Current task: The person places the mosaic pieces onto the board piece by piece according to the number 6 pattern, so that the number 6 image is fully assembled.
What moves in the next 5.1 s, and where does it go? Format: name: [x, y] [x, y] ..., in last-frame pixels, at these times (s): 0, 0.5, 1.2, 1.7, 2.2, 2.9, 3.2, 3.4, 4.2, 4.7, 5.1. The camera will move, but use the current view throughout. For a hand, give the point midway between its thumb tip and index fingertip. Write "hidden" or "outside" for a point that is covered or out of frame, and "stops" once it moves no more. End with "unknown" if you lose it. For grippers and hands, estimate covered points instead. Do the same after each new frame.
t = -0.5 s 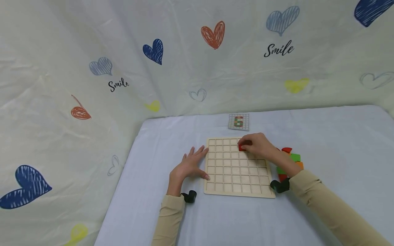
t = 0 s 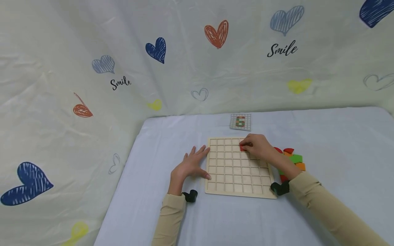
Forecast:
orange square mosaic piece: [287, 154] [287, 154] [287, 154] [287, 154] [287, 154] [287, 154] [290, 154] [289, 154] [275, 151] [262, 151] [254, 149]
right hand: [246, 147] [248, 148] [265, 150] [280, 156] [290, 156] [293, 157] [294, 156] [292, 155] [282, 151] [268, 150] [260, 150]

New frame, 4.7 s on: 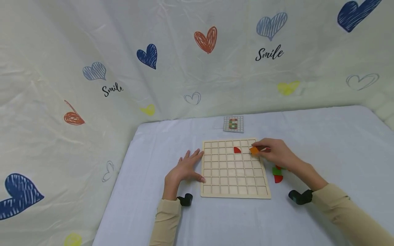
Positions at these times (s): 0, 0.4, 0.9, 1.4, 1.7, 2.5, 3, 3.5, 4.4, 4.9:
orange square mosaic piece: [254, 151] [246, 150] [238, 148] [231, 149] stops
red quarter-circle mosaic piece: [271, 150] [271, 150] [271, 150] [271, 150] [271, 150] [271, 150] [271, 150] [271, 150] [269, 146] [264, 145]
right hand: [260, 150] [252, 150] [244, 148] [237, 149] [236, 150] [244, 149] [257, 151] [269, 153] [271, 150] [267, 147]

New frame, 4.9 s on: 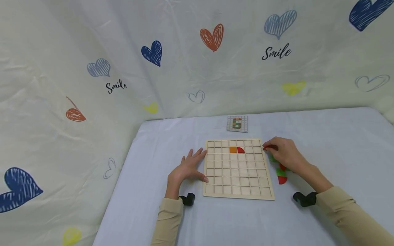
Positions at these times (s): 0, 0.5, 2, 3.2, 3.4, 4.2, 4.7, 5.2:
red quarter-circle mosaic piece: [268, 147] [258, 149] [226, 151] stops
right hand: [271, 149] [260, 150] [230, 150] [229, 151] [230, 150] [250, 150] [266, 152] [279, 157]

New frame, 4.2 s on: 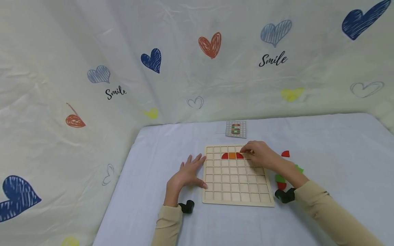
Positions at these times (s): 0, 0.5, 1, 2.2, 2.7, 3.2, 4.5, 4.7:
right hand: [248, 155] [265, 157] [277, 161] [277, 165] [277, 163] [277, 162] [275, 164] [273, 163]

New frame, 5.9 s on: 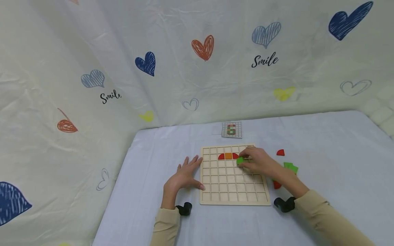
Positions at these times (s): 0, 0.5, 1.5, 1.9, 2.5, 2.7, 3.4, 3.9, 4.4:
green square mosaic piece: [240, 161] [230, 161] [221, 162] stops
right hand: [245, 163] [235, 163] [226, 164] [227, 164] [238, 164] [246, 164] [268, 168] [279, 170] [287, 172]

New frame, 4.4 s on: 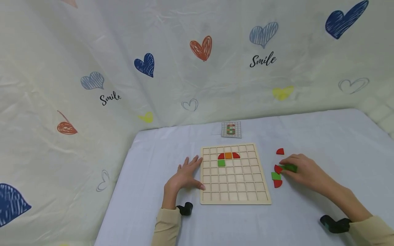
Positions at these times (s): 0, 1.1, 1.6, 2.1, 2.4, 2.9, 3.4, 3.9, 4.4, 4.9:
orange square mosaic piece: hidden [291, 172] [290, 172] [287, 172] [285, 171] [282, 169] [278, 166] [271, 165] [263, 165] [254, 165]
green square mosaic piece: [292, 168] [299, 171] hidden hidden hidden hidden hidden hidden hidden [301, 170]
right hand: [287, 171] [293, 175] [291, 175] [290, 174] [289, 172] [287, 170] [281, 168] [276, 167] [269, 167] [260, 166]

